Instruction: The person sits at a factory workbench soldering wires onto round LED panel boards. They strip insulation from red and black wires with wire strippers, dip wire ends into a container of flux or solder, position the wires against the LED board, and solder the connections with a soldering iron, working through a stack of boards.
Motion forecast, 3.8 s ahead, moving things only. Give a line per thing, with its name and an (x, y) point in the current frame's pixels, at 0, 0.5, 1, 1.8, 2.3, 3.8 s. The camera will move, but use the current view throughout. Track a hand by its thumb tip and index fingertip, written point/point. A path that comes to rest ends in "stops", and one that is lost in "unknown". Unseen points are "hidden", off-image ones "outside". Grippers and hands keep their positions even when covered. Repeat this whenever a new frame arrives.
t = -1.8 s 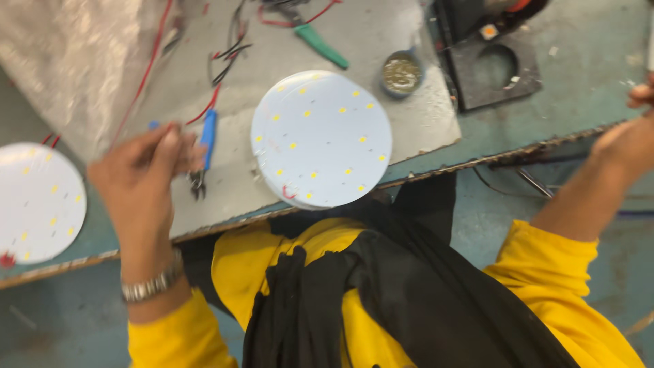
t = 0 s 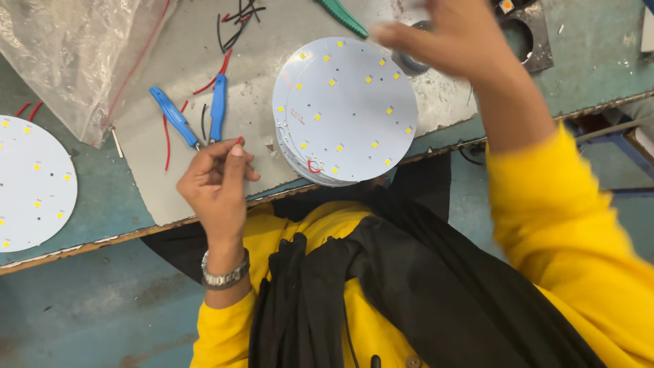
green-handled wire stripper: (338, 12) (374, 1) outside (449, 190) (446, 189) (535, 48)
short red wire: (240, 141) (261, 147) (268, 146) (436, 154) (432, 159) (415, 124)
left hand: (239, 150)/(241, 145) (258, 153)/(258, 149) (265, 157)/(267, 151) (429, 161)/(429, 156) (426, 164)/(426, 160) (408, 125)/(405, 122)

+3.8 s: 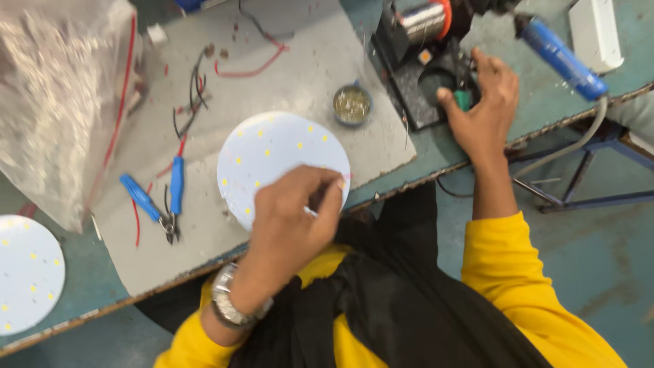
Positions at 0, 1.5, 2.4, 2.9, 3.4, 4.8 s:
blue-handled soldering iron: (539, 37) (539, 37) (539, 37) (549, 44) (557, 32) (387, 191)
short red wire: (346, 178) hidden (349, 131) (253, 227) (266, 229) (276, 225)
left hand: (340, 180)/(337, 177) (326, 112)/(325, 112) (343, 134)/(339, 128) (248, 230)/(241, 229) (256, 237)/(250, 237) (273, 230)/(267, 230)
right hand: (440, 95)/(475, 54) (424, 108)/(470, 72) (424, 107)/(466, 68) (527, 35)/(564, 14) (641, 73)/(618, 91) (461, 160)/(459, 160)

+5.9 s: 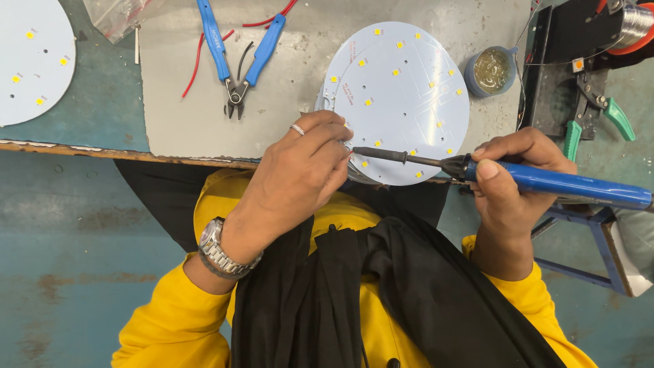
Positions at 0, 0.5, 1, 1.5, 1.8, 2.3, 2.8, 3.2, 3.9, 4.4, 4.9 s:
blue-handled soldering iron: (496, 174) (510, 174) (497, 177) (502, 177) (493, 178) (498, 180) (487, 175) (524, 177) (534, 246) (530, 238) (578, 233)
short red wire: (349, 153) hidden hidden hidden hidden hidden hidden hidden (324, 159) (322, 159) hidden
left hand: (346, 159)/(343, 152) (340, 163)/(341, 155) (333, 163)/(334, 158) (330, 159)/(333, 156) (332, 160)/(333, 157) (334, 159)/(332, 156) (338, 158)/(335, 153) (336, 157)/(333, 152) (316, 166)/(315, 155) (314, 166)/(313, 155) (333, 162)/(332, 152)
right hand: (487, 163)/(488, 160) (502, 165)/(504, 159) (470, 167)/(474, 162) (479, 170)/(485, 159) (465, 170)/(471, 163) (468, 173)/(474, 165) (461, 168)/(467, 161) (513, 169)/(514, 161) (534, 228)/(542, 228) (527, 218)/(535, 218) (592, 230)/(593, 223)

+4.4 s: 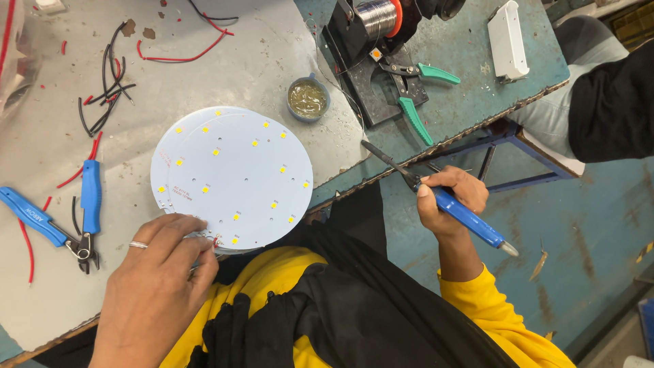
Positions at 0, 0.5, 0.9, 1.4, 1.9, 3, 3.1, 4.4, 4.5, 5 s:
blue-handled soldering iron: (437, 196) (445, 186) (328, 206) (313, 210) (313, 209) (402, 182) (428, 173) (513, 57) (485, 40) (474, 44)
short red wire: (215, 241) hidden hidden hidden hidden hidden hidden (213, 250) (213, 244) (213, 214)
left hand: (210, 252)/(203, 244) (218, 243)/(211, 236) (229, 229)/(220, 225) (231, 231)/(221, 227) (231, 231)/(220, 229) (221, 222)/(211, 217) (218, 219)/(209, 218) (209, 250)/(198, 243) (212, 245)/(197, 240) (225, 236)/(215, 226)
right hand: (423, 183)/(430, 179) (461, 172)/(464, 163) (359, 173)/(360, 165) (345, 176)/(348, 168) (340, 176)/(344, 166) (433, 144)/(427, 138) (456, 140)/(449, 136) (519, 60)/(511, 64) (493, 70)/(488, 74) (312, 193)/(301, 184)

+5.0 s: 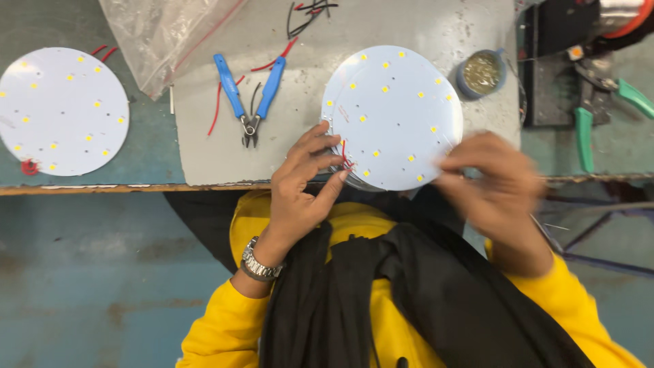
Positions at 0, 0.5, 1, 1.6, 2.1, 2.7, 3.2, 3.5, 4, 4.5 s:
blue-handled wire cutters: (249, 104) (249, 104) (249, 104) (249, 104) (249, 104) (249, 104) (249, 104) (249, 104) (255, 87) (327, 22)
short red wire: (344, 150) (358, 156) (353, 162) (350, 163) (352, 164) (357, 156) (361, 148) stops
left hand: (344, 173)/(343, 161) (357, 168)/(352, 160) (358, 169)/(350, 163) (341, 166)/(341, 158) (348, 165)/(346, 155) (352, 163)/(350, 159) (357, 159)/(351, 154) (358, 161)/(353, 154) (359, 156)/(352, 152) (363, 162)/(356, 159)
right hand: (443, 169)/(444, 155) (373, 151)/(368, 141) (370, 155)/(367, 148) (372, 162)/(366, 151) (369, 160)/(363, 150) (371, 159)/(366, 148) (327, 80)/(303, 82) (367, 61)/(306, 53) (299, 79)/(234, 82) (381, 67)/outside

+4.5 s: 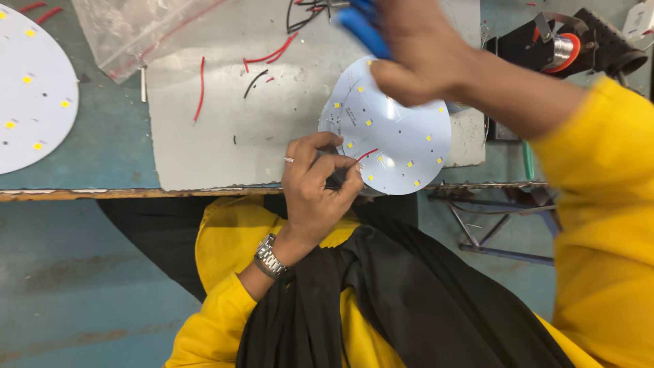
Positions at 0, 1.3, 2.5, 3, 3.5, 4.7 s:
green-handled wire stripper: (528, 153) (528, 153) (528, 153) (528, 153) (528, 153) (507, 142)
blue-handled wire cutters: (358, 22) (394, 173) (401, 173) (385, 107) (370, 47) hidden
short red wire: (367, 154) (365, 152) (360, 142) stops
left hand: (355, 168)/(348, 164) (364, 167)/(353, 167) (362, 168)/(353, 168) (346, 177)/(345, 164) (332, 183)/(333, 170) (357, 164)/(353, 157)
right hand: (389, 76)/(362, 3) (426, 201)/(397, 189) (424, 198)/(390, 167) unknown

